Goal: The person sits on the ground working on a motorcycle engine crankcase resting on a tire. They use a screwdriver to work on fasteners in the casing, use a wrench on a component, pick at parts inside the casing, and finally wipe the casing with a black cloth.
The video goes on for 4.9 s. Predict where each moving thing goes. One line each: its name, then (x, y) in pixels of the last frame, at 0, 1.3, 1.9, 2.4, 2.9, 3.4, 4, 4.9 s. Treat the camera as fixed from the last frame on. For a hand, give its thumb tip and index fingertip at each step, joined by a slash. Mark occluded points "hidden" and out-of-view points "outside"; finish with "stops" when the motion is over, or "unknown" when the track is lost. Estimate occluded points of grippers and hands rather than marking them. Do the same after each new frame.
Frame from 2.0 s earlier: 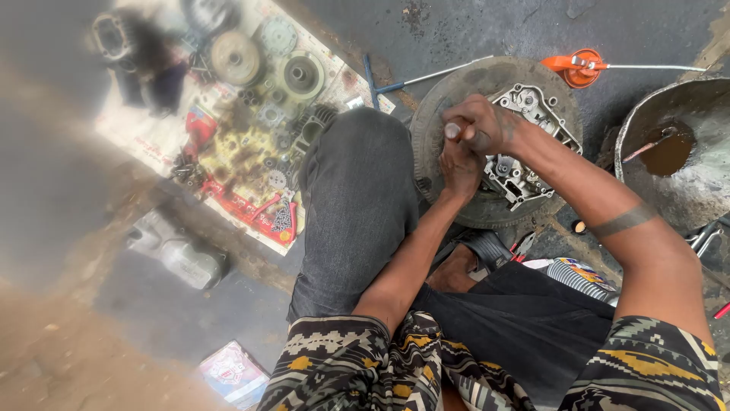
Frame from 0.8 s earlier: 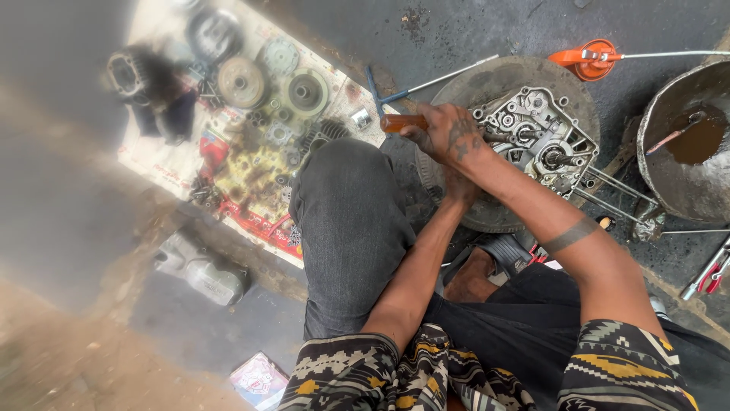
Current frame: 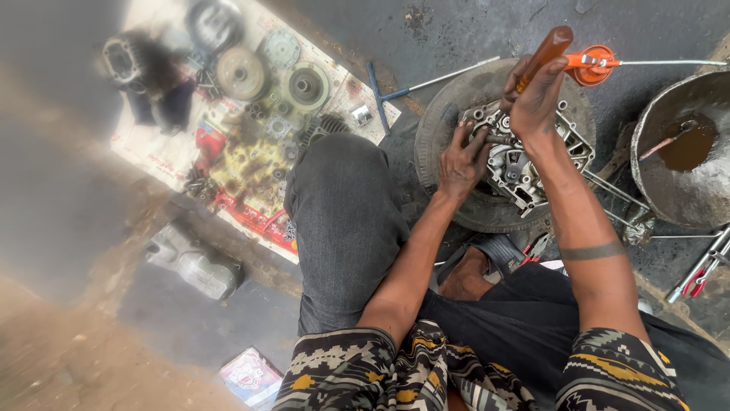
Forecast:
orange-handled screwdriver: (527, 80) (592, 156) (511, 135) (512, 143) (508, 240) (500, 222) (499, 223) (499, 210)
left hand: (488, 146)/(485, 127) (477, 143)/(469, 127) (463, 150)/(461, 134) (448, 132)/(457, 120) (465, 122)/(450, 98) (466, 129)/(453, 100) (468, 129)/(457, 101) (472, 125)/(469, 120)
right hand: (558, 68)/(516, 88) (567, 132)/(569, 155) (489, 133)/(492, 134) (492, 135)/(494, 140) (511, 255)/(520, 234) (512, 232)/(515, 222) (505, 227)/(501, 220) (502, 215)/(497, 210)

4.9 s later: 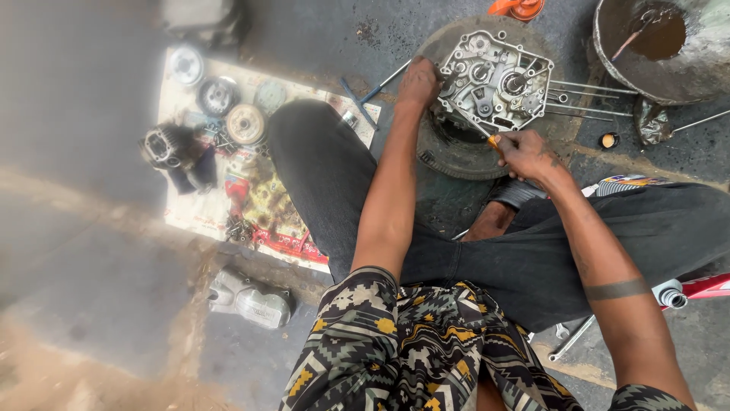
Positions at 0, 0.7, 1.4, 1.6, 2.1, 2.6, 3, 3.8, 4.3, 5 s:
orange-handled screwdriver: (494, 139) (492, 137) (526, 57) (439, 22) (411, 47) (408, 54) (419, 50) (439, 67) (478, 20) (439, 45)
left hand: (441, 82)/(438, 79) (423, 84)/(424, 69) (414, 92)/(403, 88) (419, 92)/(409, 91) (416, 89)/(403, 89) (419, 91)/(403, 88) (418, 92)/(403, 88) (419, 103)/(408, 87) stops
right hand: (497, 140)/(494, 141) (495, 136)/(493, 146) (523, 17)/(534, 14) (425, 38)/(432, 26) (401, 81)/(390, 75) (396, 78)/(394, 78) (417, 82)/(396, 78) (421, 93)/(412, 77) outside/(491, 10) (461, 1)/(458, 26)

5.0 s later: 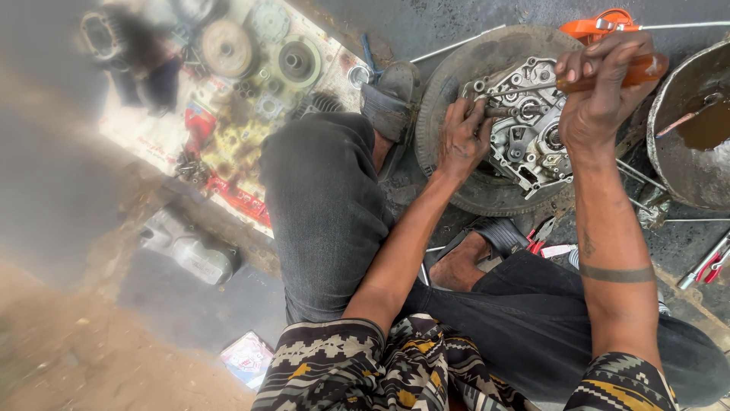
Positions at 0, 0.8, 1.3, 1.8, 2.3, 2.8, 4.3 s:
orange-handled screwdriver: (565, 85) (547, 98) (548, 95) (550, 88) (545, 87) (562, 93) (615, 151)
left hand: (491, 121)/(485, 97) (488, 121)/(485, 97) (486, 116)/(483, 92) (491, 109)/(450, 89) (497, 103)/(450, 85) (493, 96)/(451, 84) (478, 128)/(466, 107)
right hand: (631, 54)/(597, 70) (520, 60)/(510, 107) (533, 53)/(511, 98) (541, 43)/(517, 87) (542, 39)/(515, 87) (562, 48)/(534, 90) (606, 127)/(589, 149)

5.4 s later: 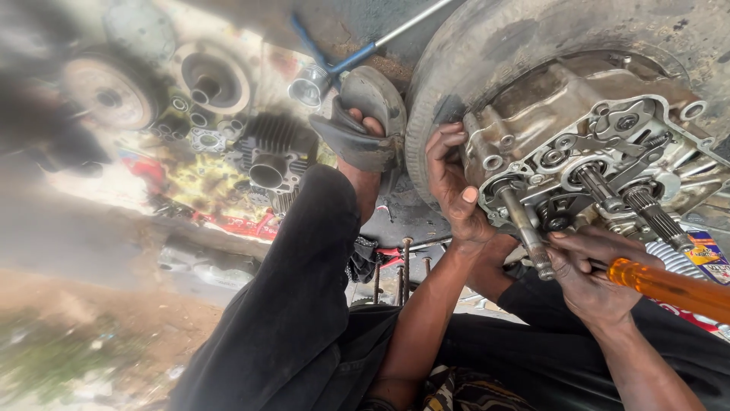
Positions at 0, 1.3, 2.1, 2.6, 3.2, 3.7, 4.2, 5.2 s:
orange-handled screwdriver: (616, 272) (584, 239) outside outside outside outside outside outside
left hand: (475, 190)/(462, 133) (491, 260)/(460, 193) (483, 264)/(454, 179) (508, 217)/(479, 158) (514, 228)/(490, 191) (513, 197)/(483, 161) (501, 229)/(488, 196) (478, 204)/(471, 172)
right hand: (548, 250)/(558, 233) (526, 263)/(534, 265) outside outside outside outside outside outside

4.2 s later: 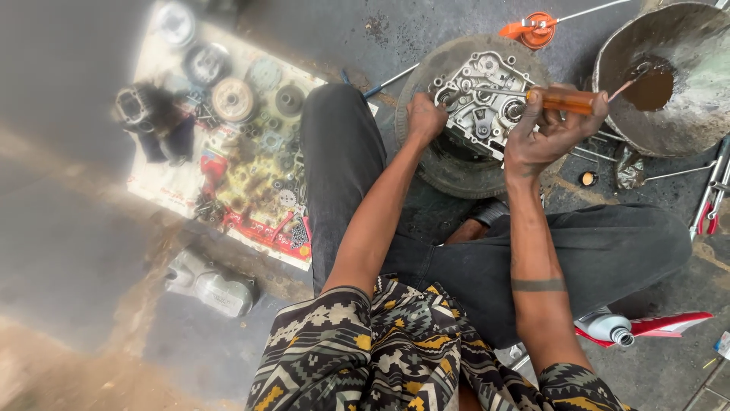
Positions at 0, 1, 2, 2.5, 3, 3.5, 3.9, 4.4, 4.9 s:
orange-handled screwdriver: (530, 97) (510, 103) (577, 128) (501, 105) (488, 107) (457, 187) (402, 219) stops
left hand: (442, 103)/(436, 99) (433, 104)/(430, 101) (448, 107)/(432, 96) (448, 106)/(431, 99) (447, 110)/(433, 102) (479, 103)/(487, 88) (487, 115)/(468, 99) (487, 114)/(468, 94) (502, 75)/(480, 91)
right hand: (537, 99)/(602, 99) (511, 104)/(554, 95) (563, 157)/(568, 120) (495, 103)/(507, 94) (487, 104)/(494, 98) (451, 185)/(455, 178) (473, 125)/(496, 123) (444, 123)/(474, 93) (448, 119)/(473, 91)

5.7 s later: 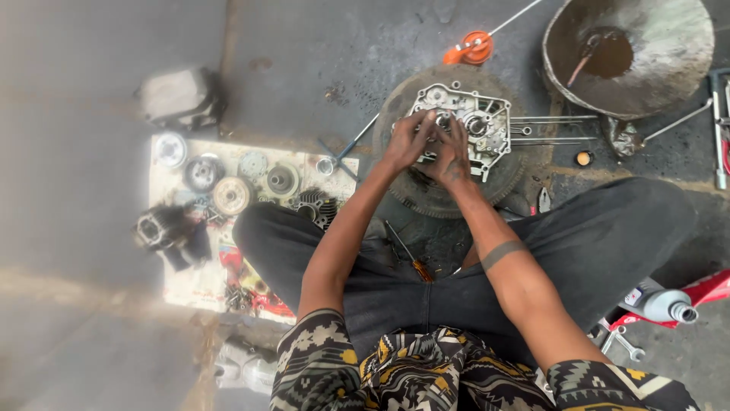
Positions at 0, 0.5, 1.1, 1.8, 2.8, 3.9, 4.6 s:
metal kick-start lever: hidden hidden hidden (577, 356) (569, 374) (529, 190) (521, 183)
black patterned cloth: hidden (575, 313) (575, 313) (575, 313) (593, 342) hidden hidden
left hand: (437, 115)/(432, 127) (419, 117)/(410, 124) (408, 148)/(403, 139) (412, 157)/(413, 149) (436, 153)/(432, 143) (461, 242)/(492, 231) (444, 219)/(448, 193)
right hand: (416, 164)/(424, 150) (426, 162)/(433, 141) (612, 225)/(621, 214) (582, 369)/(586, 369) (583, 386)/(571, 386) (492, 260)/(500, 240) (613, 125)/(588, 152)

